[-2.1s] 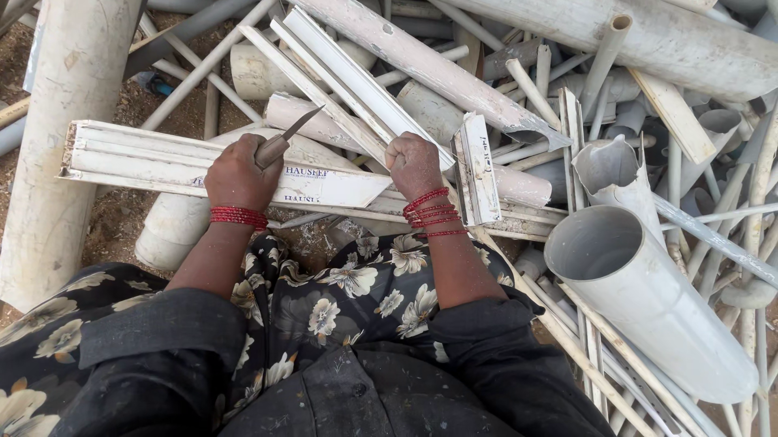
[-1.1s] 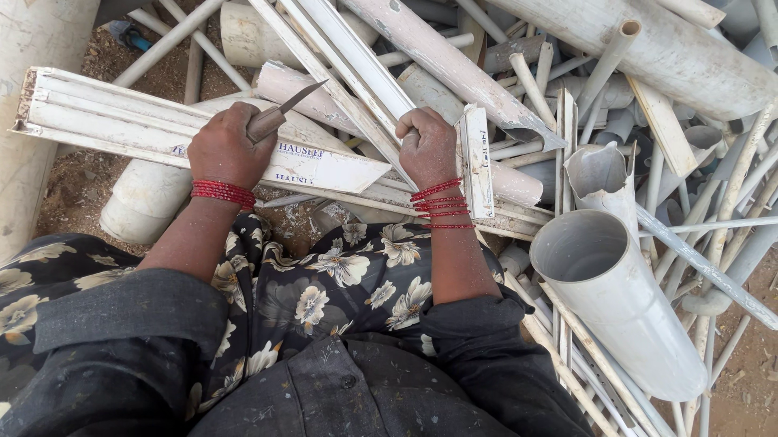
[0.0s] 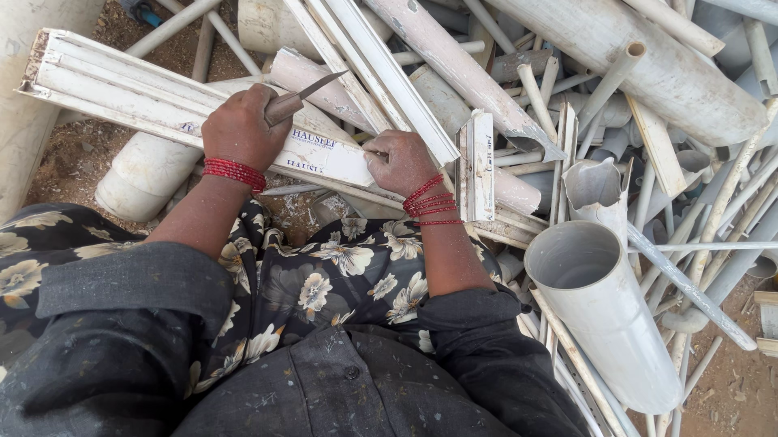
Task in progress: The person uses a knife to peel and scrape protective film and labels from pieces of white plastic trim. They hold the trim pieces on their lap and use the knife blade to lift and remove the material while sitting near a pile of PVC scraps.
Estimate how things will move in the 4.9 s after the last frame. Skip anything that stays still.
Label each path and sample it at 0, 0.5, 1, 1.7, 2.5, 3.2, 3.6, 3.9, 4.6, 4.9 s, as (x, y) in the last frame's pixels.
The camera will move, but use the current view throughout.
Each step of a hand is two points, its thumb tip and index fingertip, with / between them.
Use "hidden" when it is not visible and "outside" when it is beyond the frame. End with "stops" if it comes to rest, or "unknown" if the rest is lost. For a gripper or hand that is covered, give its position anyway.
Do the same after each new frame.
right hand: (370, 156)/(365, 151) (361, 154)/(357, 148) (362, 153)/(356, 141) (356, 153)/(352, 146) (364, 146)/(360, 138) (370, 156)/(368, 152) (373, 151)/(371, 150) (375, 157)/(372, 153) (374, 150)/(380, 144) (402, 132)/(404, 134)

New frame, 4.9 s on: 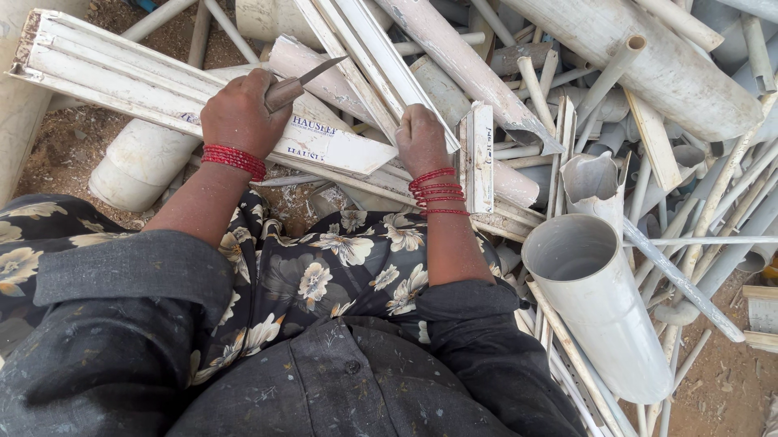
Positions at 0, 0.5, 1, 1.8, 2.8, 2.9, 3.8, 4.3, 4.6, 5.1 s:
wooden-handled knife: (299, 83) (300, 79) (303, 78) (303, 82) (288, 61) (274, 56) (352, 73) (407, 116) (457, 136) (478, 148)
short white trim piece with blue-lettered label: (311, 142) (313, 139) (311, 138) (308, 144) (317, 141) (314, 139) (382, 118) (348, 94) stops
left hand: (290, 101)/(269, 85) (290, 96)/(271, 84) (291, 97)/(272, 82) (291, 102)/(272, 86) (298, 87)/(272, 78) (292, 85)/(266, 82) (353, 114)/(335, 94) (299, 184)/(258, 160) (187, 210)/(163, 176) (121, 44)/(78, 42)
right hand: (406, 124)/(408, 126) (381, 141)/(392, 141) (378, 139)/(369, 135) (369, 147)/(374, 147) (400, 131)/(389, 115) (382, 126)/(383, 113) (355, 120)/(348, 90) (414, 124)/(385, 132) (465, 141)/(435, 136) (484, 158)/(462, 146)

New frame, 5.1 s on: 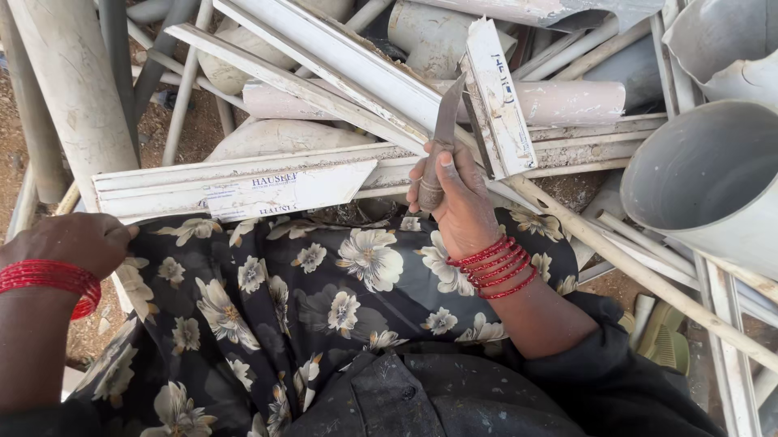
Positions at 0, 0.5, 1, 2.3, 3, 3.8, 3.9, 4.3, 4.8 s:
wooden-handled knife: (442, 143) (479, 117) (499, 139) (455, 154) (429, 183) (417, 183) (415, 182) (253, 146) (220, 181)
left hand: (132, 227)/(115, 238) (156, 232)/(147, 253) (125, 245)/(98, 236) (168, 194)/(152, 180) (232, 395)/(241, 393) (131, 355)/(134, 361) (56, 350)/(56, 353) (260, 167)/(298, 154) (247, 233)/(207, 179)
right hand: (449, 155)/(428, 147) (485, 130)/(465, 122) (497, 143)/(494, 138) (456, 163)/(449, 152) (428, 193)/(425, 195) (420, 194)/(412, 189) (411, 187)/(407, 190) (260, 192)/(263, 147) (345, 223)/(321, 154)

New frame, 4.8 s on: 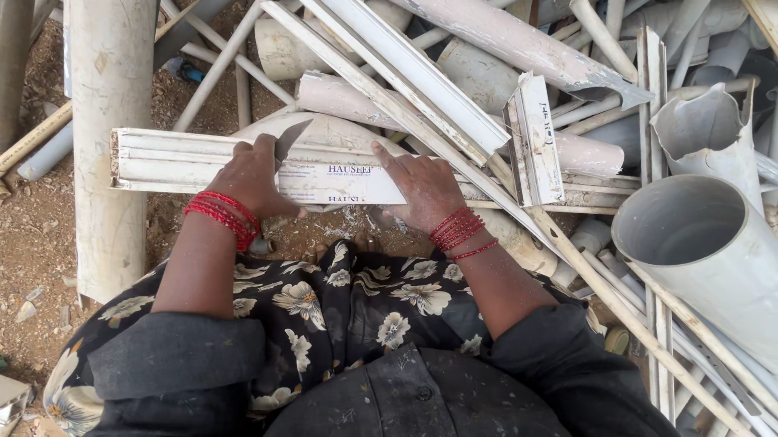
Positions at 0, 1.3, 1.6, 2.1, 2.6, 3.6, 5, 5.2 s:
wooden-handled knife: (280, 153) (311, 138) (312, 137) (324, 142) stops
short white trim piece with blue-lettered label: (343, 183) (357, 165) (358, 164) (364, 173) stops
left hand: (297, 209)/(265, 148) (337, 154)/(310, 122) (338, 158)/(309, 132) (344, 160)/(317, 129) (344, 160)/(317, 133) (348, 160)/(306, 122) stops
right hand: (389, 217)/(383, 148) (381, 185)/(372, 175) (381, 185)/(377, 180) (376, 198)/(373, 188) (382, 193)/(374, 178) (479, 125)/(485, 143) (423, 162)/(439, 163) (440, 146)/(434, 142)

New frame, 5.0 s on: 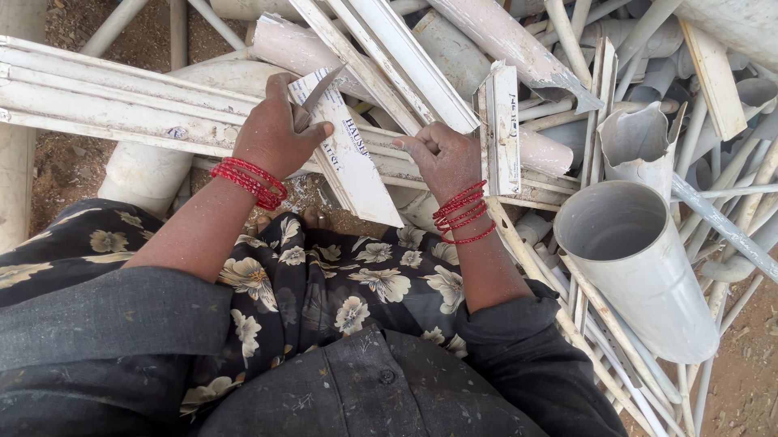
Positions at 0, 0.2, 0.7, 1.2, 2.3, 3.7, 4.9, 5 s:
left hand: (329, 129)/(283, 77) (331, 127)/(285, 76) (329, 129)/(286, 81) (326, 120)/(294, 95) stops
right hand: (404, 143)/(418, 147) (425, 130)/(420, 125) (379, 153)/(389, 156) (355, 180)/(353, 173) (354, 170)/(346, 165) (342, 173)/(340, 160) (390, 110)/(386, 123) (419, 100)/(418, 117)

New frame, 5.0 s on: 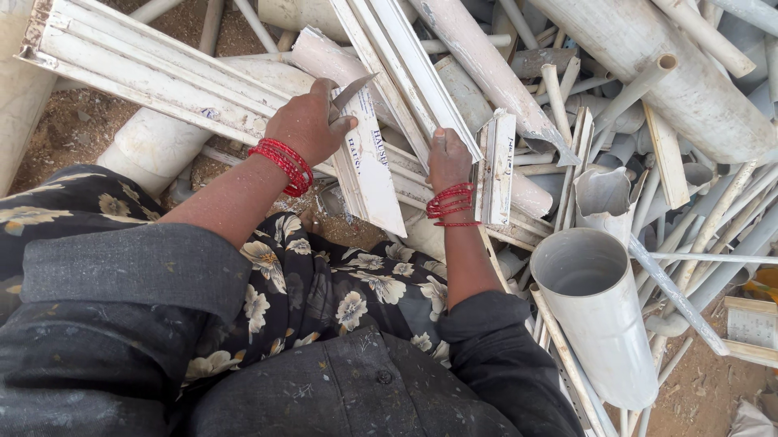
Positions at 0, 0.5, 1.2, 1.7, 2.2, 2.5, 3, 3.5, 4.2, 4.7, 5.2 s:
right hand: (436, 125)/(432, 140) (378, 163)/(380, 153) (404, 152)/(407, 150) (388, 162)/(382, 148) (388, 166)/(384, 160) (384, 164)/(387, 160) (387, 155)/(392, 147) (391, 160)/(390, 153) (394, 159)/(393, 150) (415, 169)/(397, 160) (395, 162)/(396, 155)

